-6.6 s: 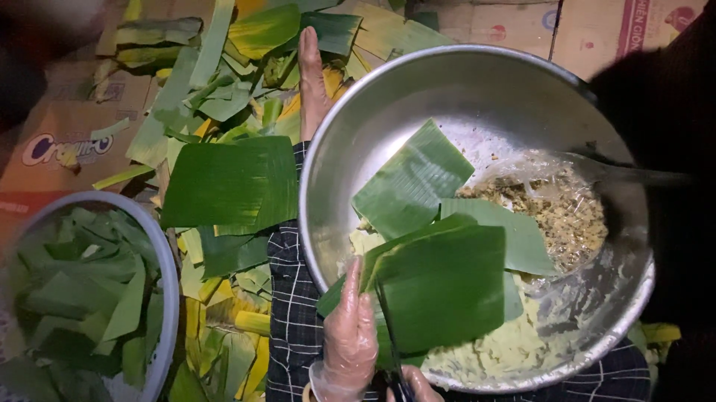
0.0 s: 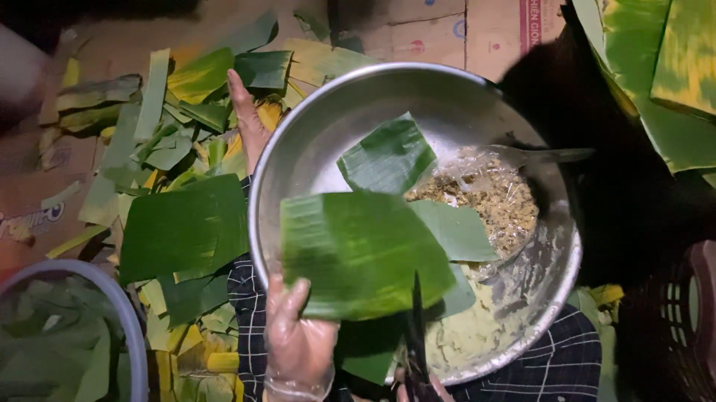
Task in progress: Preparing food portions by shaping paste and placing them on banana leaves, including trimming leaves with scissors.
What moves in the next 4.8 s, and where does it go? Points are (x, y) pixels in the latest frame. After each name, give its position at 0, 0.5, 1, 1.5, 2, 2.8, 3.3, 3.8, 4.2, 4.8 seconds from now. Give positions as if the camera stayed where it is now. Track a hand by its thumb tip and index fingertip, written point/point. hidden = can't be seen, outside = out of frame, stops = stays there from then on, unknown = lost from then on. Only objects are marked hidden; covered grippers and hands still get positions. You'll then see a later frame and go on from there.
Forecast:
black scissors: (416, 341) (446, 352) (457, 346) (447, 338) (611, 350) hidden hidden hidden hidden hidden
glossy yellow-edged banana leaf piece: (358, 255) (399, 290) (393, 316) (389, 325) (332, 254) (346, 206) stops
square banana leaf piece: hidden hidden (409, 229) (409, 229) (409, 229) (409, 229) (405, 225) (394, 138) (354, 178) (354, 178)
ribbed banana leaf piece: (369, 348) (369, 348) (369, 348) (369, 348) (369, 348) (300, 237) (331, 161) stops
dark oblong banana leaf piece: hidden hidden hidden hidden (387, 291) (387, 291) (373, 270) (296, 122) (288, 182) (288, 182)
pale banana leaf piece: (456, 230) (456, 230) (456, 230) (456, 230) (456, 230) (456, 230) (456, 230) (456, 230) (428, 217) (374, 174)
rectangular banana leaf piece: (459, 293) (459, 293) (459, 293) (459, 293) (459, 293) (459, 293) (459, 293) (459, 293) (459, 293) (420, 281)
left hand: (307, 283)/(276, 235) (334, 322)/(318, 278) (352, 333)/(351, 294) (349, 344)/(337, 321) (293, 289)/(300, 278) (282, 283)/(278, 252) (361, 265)/(377, 258) (301, 146)/(236, 77) (333, 232)/(320, 216) (310, 235)/(304, 221)
right hand: (426, 367)/(402, 374) (433, 381)/(429, 379) (454, 379)/(443, 368) (458, 393)/(458, 356) (576, 397)/(591, 373) (457, 354)/(486, 287) (430, 277)/(421, 252) (417, 189)/(445, 133) (452, 260)/(440, 251) (391, 242)/(397, 239)

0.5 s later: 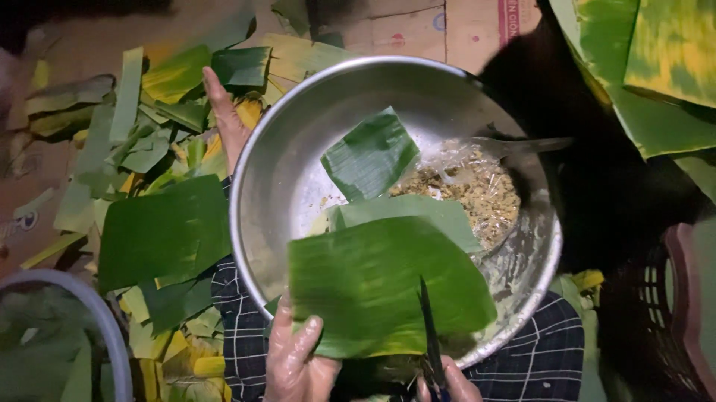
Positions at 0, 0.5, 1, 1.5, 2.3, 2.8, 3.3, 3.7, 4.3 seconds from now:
black scissors: (432, 346) (443, 339) (434, 332) (593, 336) hidden hidden hidden hidden hidden
glossy yellow-edged banana leaf piece: (380, 288) (378, 313) (374, 322) (311, 254) (326, 205) stops
square banana leaf piece: hidden (386, 227) (386, 227) (386, 227) (386, 227) (386, 222) (369, 135) (331, 176) (331, 176)
ribbed banana leaf piece: (275, 307) (275, 307) (275, 307) (275, 307) (275, 237) (308, 160) stops
dark oblong banana leaf piece: hidden hidden hidden (368, 290) (368, 290) (358, 268) (267, 122) (264, 184) (264, 184)
pale banana leaf piece: (431, 217) (431, 217) (431, 217) (431, 217) (431, 217) (431, 217) (431, 217) (410, 213) (355, 172)
rectangular banana leaf piece: (433, 284) (433, 284) (433, 284) (433, 284) (433, 284) (433, 284) (433, 284) (433, 284) (404, 277)
left hand: (315, 323)/(299, 279) (336, 332)/(335, 294) (333, 344)/(323, 321) (273, 292)/(277, 281) (261, 286)/(254, 255) (345, 264)/(361, 256) (277, 146)/(202, 77) (314, 232)/(302, 216) (292, 236)/(286, 222)
right hand: (420, 376)/(416, 374) (440, 373)/(429, 362) (445, 386)/(445, 349) (561, 383)/(574, 359) (442, 348)/(468, 280) (415, 272)/(406, 248) (395, 186)/(423, 129) (436, 255)/(424, 247) (376, 239)/(383, 236)

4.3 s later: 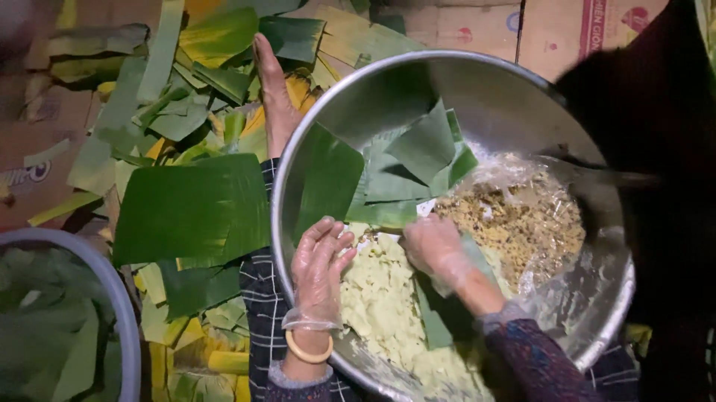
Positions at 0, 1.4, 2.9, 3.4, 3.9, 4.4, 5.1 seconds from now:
rectangular banana leaf piece: (447, 299) (415, 133) stops
left hand: (337, 239)/(329, 221) (338, 237)/(333, 218) (403, 283)/(406, 271) (380, 263)/(378, 242) (380, 258)/(380, 242) (345, 249)/(341, 238) (345, 246)/(339, 235)
right hand: (410, 248)/(416, 245) (364, 315)/(365, 272) (568, 305)/(519, 245) (425, 280)/(422, 277) (422, 313)/(418, 303) (352, 243)/(348, 207) (393, 272)/(396, 291)

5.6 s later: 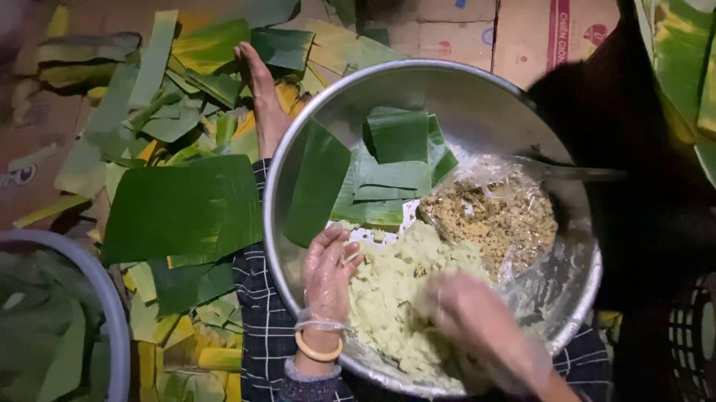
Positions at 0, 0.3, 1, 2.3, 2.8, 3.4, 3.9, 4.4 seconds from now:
pale green dough portion: hidden hidden hidden (394, 279) (380, 268) (384, 257) (387, 258) (422, 282)
left hand: (343, 241)/(336, 231) (347, 239)/(341, 230) (401, 243)/(398, 236) (399, 247)/(402, 233) (384, 243)/(384, 237) (392, 246)/(388, 228) (378, 233)/(388, 222) (406, 249)/(423, 221)
right hand: (423, 307)/(430, 319) (408, 371)/(411, 364) (431, 391)/(422, 392) (396, 269)/(388, 266) (465, 238)/(461, 221) (454, 210)/(453, 208) (390, 264)/(380, 247) (423, 263)/(418, 237)

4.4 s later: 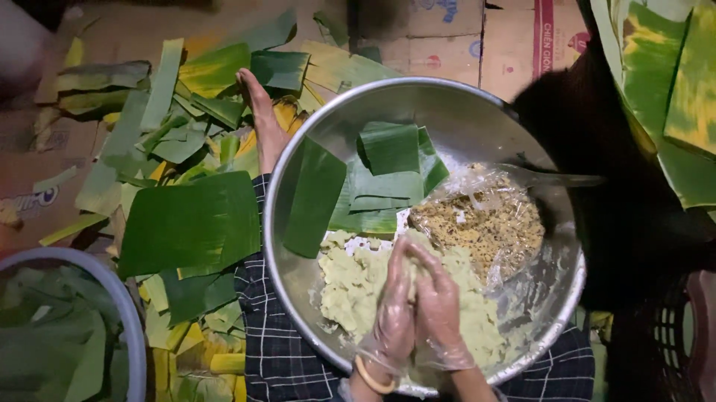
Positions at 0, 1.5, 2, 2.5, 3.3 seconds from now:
rectangular banana leaf piece: (390, 147) (390, 147) (390, 147) (404, 175) (405, 273)
pale green dough portion: (412, 288) (384, 288) (441, 339) (433, 341) (408, 290)
left hand: (394, 259)/(412, 232) (393, 273)/(391, 267) (359, 190)/(364, 176) (380, 196)/(387, 174) (394, 271)/(408, 267)
right hand: (413, 271)/(408, 246) (402, 302)/(405, 268) (447, 316)/(436, 304) (440, 325)/(424, 323) (417, 287)/(417, 254)

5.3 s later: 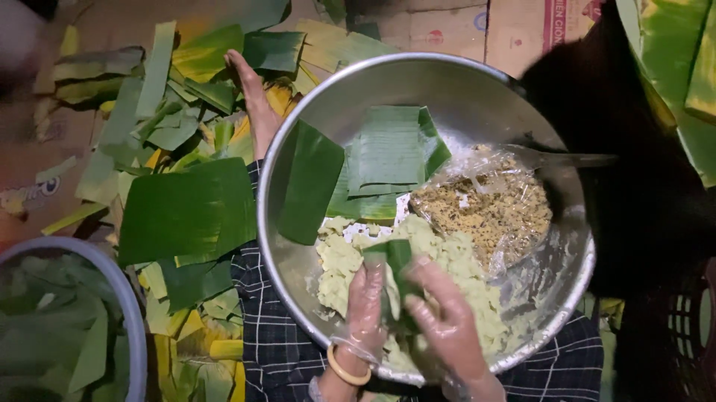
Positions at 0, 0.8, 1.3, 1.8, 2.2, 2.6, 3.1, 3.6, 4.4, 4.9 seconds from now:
rectangular banana leaf piece: (392, 279) (386, 315) (362, 310) hidden hidden hidden hidden hidden hidden hidden
left hand: (376, 257)/(386, 261) (370, 262)/(381, 253) (334, 263)/(348, 261) (49, 363)/(21, 372) (355, 282)/(347, 247) (397, 260)/(404, 246) (393, 234)/(398, 226) (391, 242)/(394, 224) (392, 247)/(405, 223) (414, 251)/(411, 240)
right hand: (403, 308)/(403, 275) (385, 306)/(373, 280) (358, 316)/(358, 297) (355, 290)/(374, 287) (413, 354)/(421, 365) (396, 363)/(403, 360) (390, 262)/(375, 254) (417, 257)/(413, 238) (385, 262)/(380, 254) (410, 263)/(406, 257)

